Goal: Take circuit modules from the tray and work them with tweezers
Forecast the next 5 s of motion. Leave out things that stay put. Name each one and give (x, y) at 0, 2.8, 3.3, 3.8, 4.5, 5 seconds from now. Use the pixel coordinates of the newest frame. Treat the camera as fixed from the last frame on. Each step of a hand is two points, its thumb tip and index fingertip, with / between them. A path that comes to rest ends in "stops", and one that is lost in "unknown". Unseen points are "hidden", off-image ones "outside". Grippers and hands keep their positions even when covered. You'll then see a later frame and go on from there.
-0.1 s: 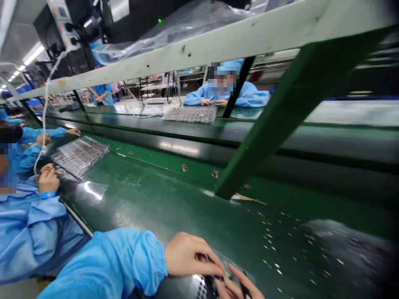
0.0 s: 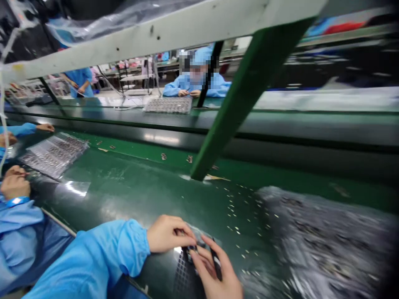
black tweezers: (215, 260) hidden hidden outside outside outside
small black circuit module: (191, 252) hidden (190, 247) (181, 237) (187, 291) (189, 290)
left hand: (196, 243)/(197, 241) (196, 242)/(196, 236) (194, 240)/(193, 235) (188, 229)/(184, 230) (197, 285)/(189, 287) (198, 285)/(189, 286)

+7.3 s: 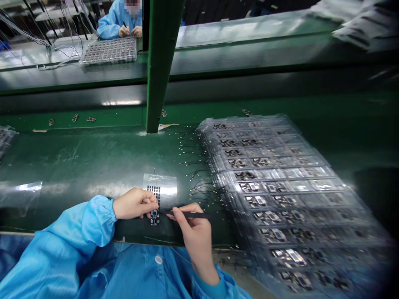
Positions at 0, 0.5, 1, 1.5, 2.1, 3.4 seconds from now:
black tweezers: (188, 214) (188, 214) (188, 214) (186, 216) (176, 205) (178, 202)
small black circuit module: (154, 217) (154, 217) (155, 217) (155, 215) (155, 211) (157, 209)
left hand: (158, 207)/(154, 210) (159, 207)/(154, 210) (160, 210)/(154, 210) (156, 206)/(154, 207) (157, 204)/(155, 207) (156, 204)/(160, 199)
right hand: (174, 208)/(178, 214) (173, 207)/(177, 213) (173, 207)/(177, 214) (178, 209)/(181, 215) (159, 207)/(164, 203) (162, 205)/(167, 197)

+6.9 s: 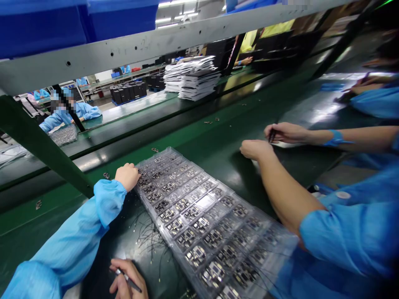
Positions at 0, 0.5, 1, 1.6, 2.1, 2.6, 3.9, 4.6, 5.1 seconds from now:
black tweezers: hidden hidden (128, 279) (127, 277) (128, 279) hidden (115, 281) (115, 278) (115, 278)
small black circuit module: hidden hidden hidden hidden (138, 167) (118, 168) (94, 296) (98, 296) (97, 297)
left hand: (139, 174)/(136, 175) (141, 172)/(137, 173) (138, 169)/(140, 169) (140, 169)/(141, 170) (137, 170)/(140, 167) (117, 167)/(117, 164) (93, 281)/(94, 284) (99, 284)/(102, 281) (98, 284)/(101, 279)

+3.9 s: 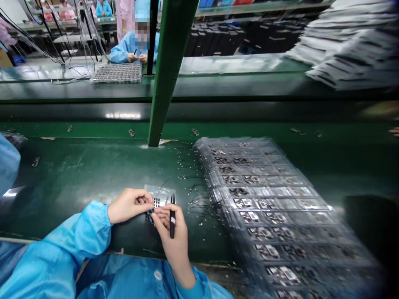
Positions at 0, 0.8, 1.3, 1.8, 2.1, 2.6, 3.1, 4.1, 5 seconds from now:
black tweezers: (173, 216) (173, 214) (173, 214) (173, 214) (174, 214) (172, 214) (174, 215) (181, 199) (184, 211)

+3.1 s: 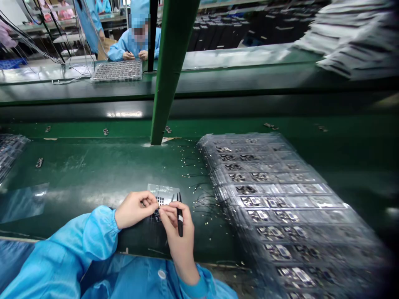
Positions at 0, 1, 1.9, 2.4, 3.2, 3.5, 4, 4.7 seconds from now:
black tweezers: (180, 215) (187, 199) (191, 211) (186, 216) (186, 217) (186, 216) (187, 218) (180, 217)
left hand: (157, 205)/(156, 208) (158, 199)/(156, 204) (161, 203)/(157, 205) (160, 208)/(157, 211) (160, 209)/(157, 211) (161, 211)/(157, 212) (158, 209)/(157, 210) (163, 214)/(164, 215)
right hand: (162, 210)/(169, 206) (174, 194)/(178, 200) (181, 204)/(180, 210) (174, 211)/(176, 216) (174, 210)/(176, 216) (174, 210)/(176, 217) (176, 211)/(178, 218) (164, 218)/(168, 214)

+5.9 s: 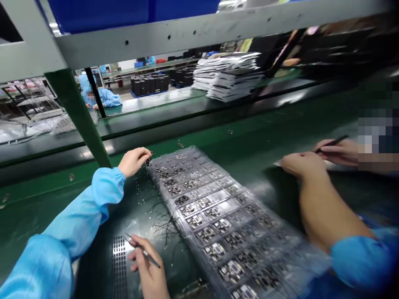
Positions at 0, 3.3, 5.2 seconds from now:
left hand: (149, 156)/(150, 158) (198, 181)/(196, 182) (197, 176)/(192, 177)

